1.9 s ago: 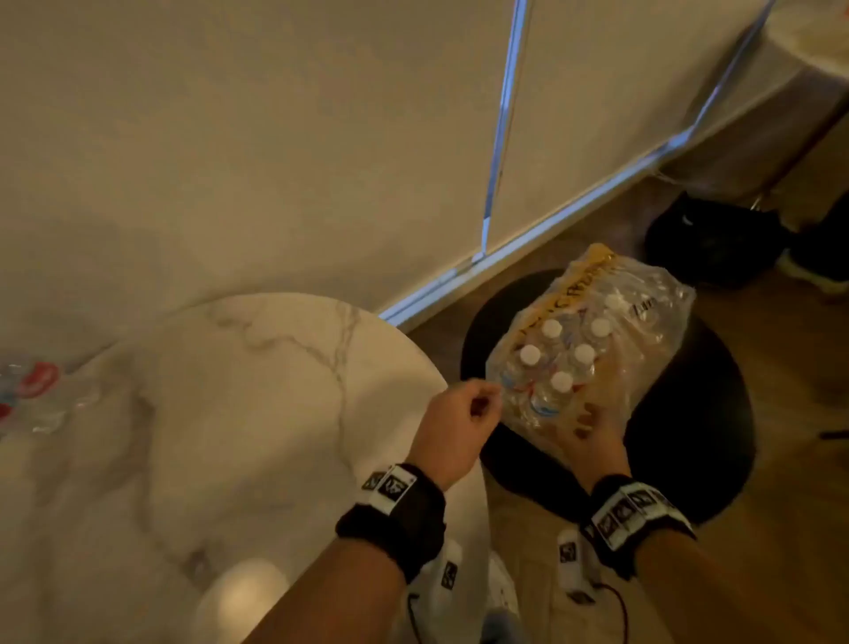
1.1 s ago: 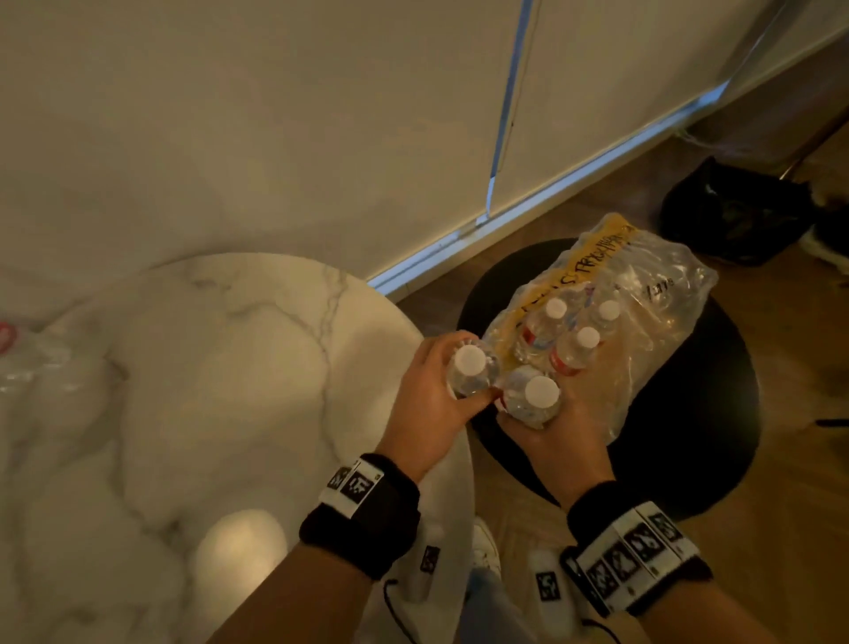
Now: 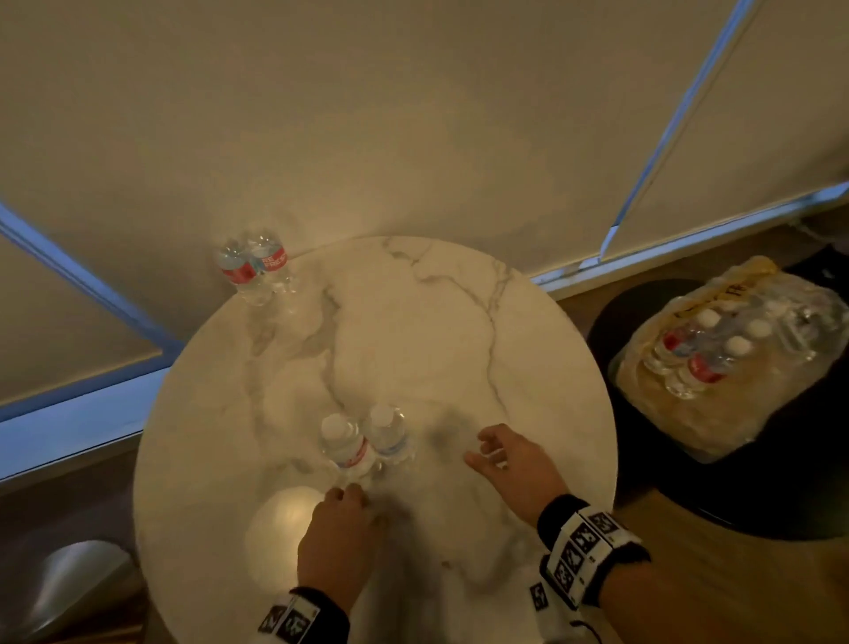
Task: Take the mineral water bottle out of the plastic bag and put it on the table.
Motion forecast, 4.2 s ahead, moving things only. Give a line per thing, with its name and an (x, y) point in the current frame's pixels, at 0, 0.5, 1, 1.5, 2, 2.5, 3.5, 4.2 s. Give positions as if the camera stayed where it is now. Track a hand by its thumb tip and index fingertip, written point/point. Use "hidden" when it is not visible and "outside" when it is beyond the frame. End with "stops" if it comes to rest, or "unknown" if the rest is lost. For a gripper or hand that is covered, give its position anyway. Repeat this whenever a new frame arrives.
small clear water bottle: (681, 341) (681, 341) (683, 341) (652, 371) (353, 511) (328, 501) stops
small clear water bottle: (707, 367) (707, 367) (710, 372) (702, 394) (402, 493) (374, 481) stops
small clear water bottle: (700, 330) (700, 330) (700, 330) (700, 330) (700, 330) (700, 330) (693, 337) (692, 346)
small clear water bottle: (746, 337) (746, 337) (746, 337) (746, 337) (746, 337) (746, 337) (738, 347) (746, 360)
left hand: (390, 511)/(377, 507) (675, 368)/(664, 368) (714, 358)/(696, 319) (687, 396)/(664, 354) (388, 521)/(357, 493) (355, 558)/(319, 539) (711, 342)/(705, 320) (729, 360)/(707, 321)
right hand: (464, 453)/(477, 440) (691, 372)/(708, 380) (699, 366)/(721, 371) (674, 400)/(700, 378) (379, 529)/(397, 486) (401, 533)/(421, 500) (713, 336)/(727, 336) (717, 366)/(724, 348)

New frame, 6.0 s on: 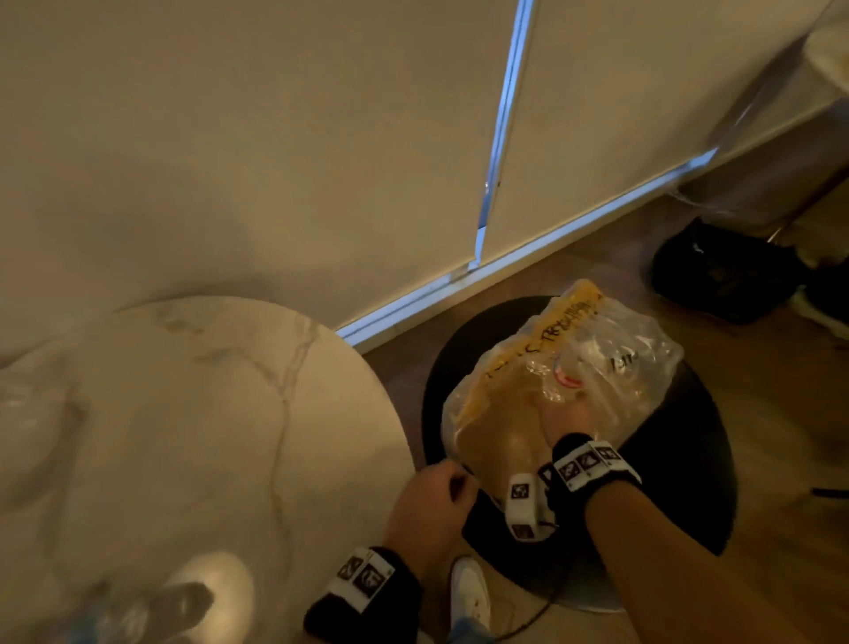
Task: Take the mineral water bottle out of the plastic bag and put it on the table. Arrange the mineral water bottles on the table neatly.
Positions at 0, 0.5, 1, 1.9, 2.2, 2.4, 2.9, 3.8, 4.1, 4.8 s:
small clear water bottle: (66, 640) (66, 640) (66, 640) (66, 640) (66, 640) (66, 640) (66, 640) (90, 438) (62, 356) (34, 341)
small clear water bottle: hidden (541, 439) (598, 482) outside outside outside outside stops
small clear water bottle: hidden hidden (564, 352) outside outside outside outside stops
left hand: (480, 481)/(474, 493) (542, 356)/(541, 369) (565, 363)/(558, 378) outside outside outside outside outside outside outside

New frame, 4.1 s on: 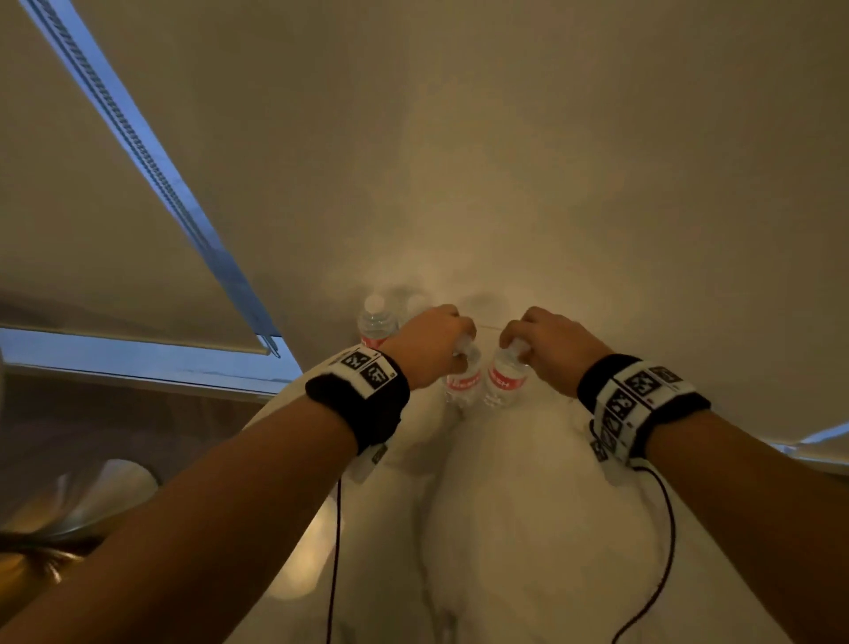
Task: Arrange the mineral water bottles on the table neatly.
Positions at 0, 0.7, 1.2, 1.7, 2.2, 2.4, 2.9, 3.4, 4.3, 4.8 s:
small clear water bottle: (463, 376) (455, 346) (458, 333) stops
small clear water bottle: (505, 374) (489, 346) (496, 337) stops
small clear water bottle: outside outside outside outside (377, 430) (380, 379) (378, 367) (376, 366) (371, 356) (371, 356)
small clear water bottle: outside outside outside outside (438, 436) (422, 382) (418, 364) (416, 365) (412, 354) (412, 354)
small clear water bottle: outside outside outside outside hidden hidden hidden hidden outside (453, 521)
small clear water bottle: outside outside outside outside hidden hidden hidden hidden outside (546, 553)
left hand: (464, 362)/(471, 339) (459, 322)/(456, 298) (404, 540)/(410, 516) outside (381, 419)/(379, 397) (383, 363)/(380, 345) (387, 343)/(371, 331) (387, 349)/(368, 329) outside (480, 547)/(464, 511)
right hand: (528, 357)/(505, 344) (504, 331)/(485, 310) (481, 576)/(470, 536) outside (435, 430)/(437, 406) (418, 369)/(417, 349) (416, 350)/(402, 333) (415, 364)/(417, 321) outside (542, 554)/(561, 527)

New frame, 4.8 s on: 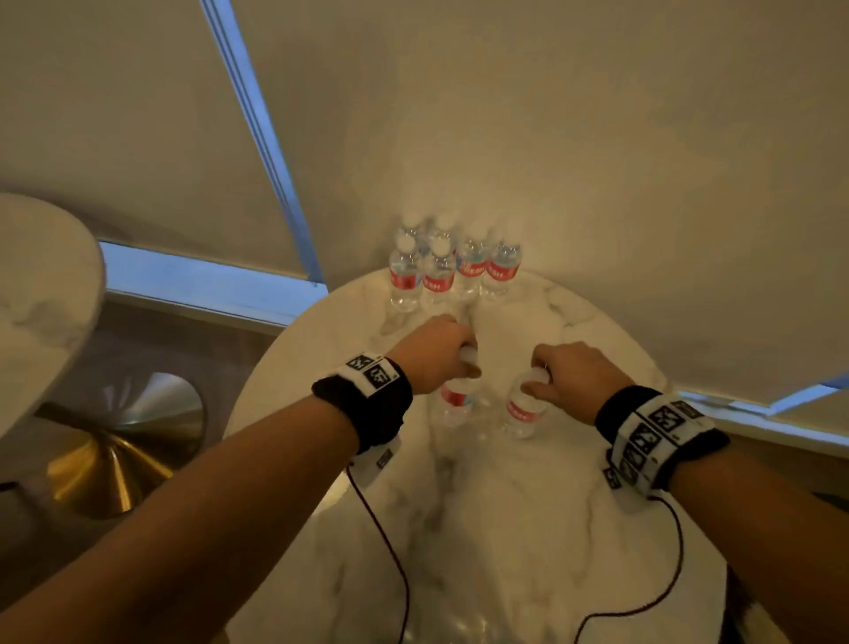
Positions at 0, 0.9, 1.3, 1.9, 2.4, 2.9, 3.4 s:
small clear water bottle: (458, 389) (467, 295) (465, 274) stops
small clear water bottle: (527, 402) (500, 290) (504, 289) (504, 289) (504, 289) hidden hidden
small clear water bottle: hidden hidden hidden outside (557, 521) (573, 276) (556, 260)
small clear water bottle: hidden hidden hidden outside (516, 518) (547, 310) (538, 298)
left hand: (478, 376)/(469, 359) (490, 263)/(470, 248) (484, 289)/(462, 300) outside (518, 540)/(520, 508) (565, 305)/(558, 290) (556, 283)/(554, 266)
right hand: (523, 389)/(539, 378) (501, 269)/(509, 255) (529, 338)/(532, 312) outside (560, 534)/(561, 509) (568, 267)/(577, 256) (550, 246)/(549, 239)

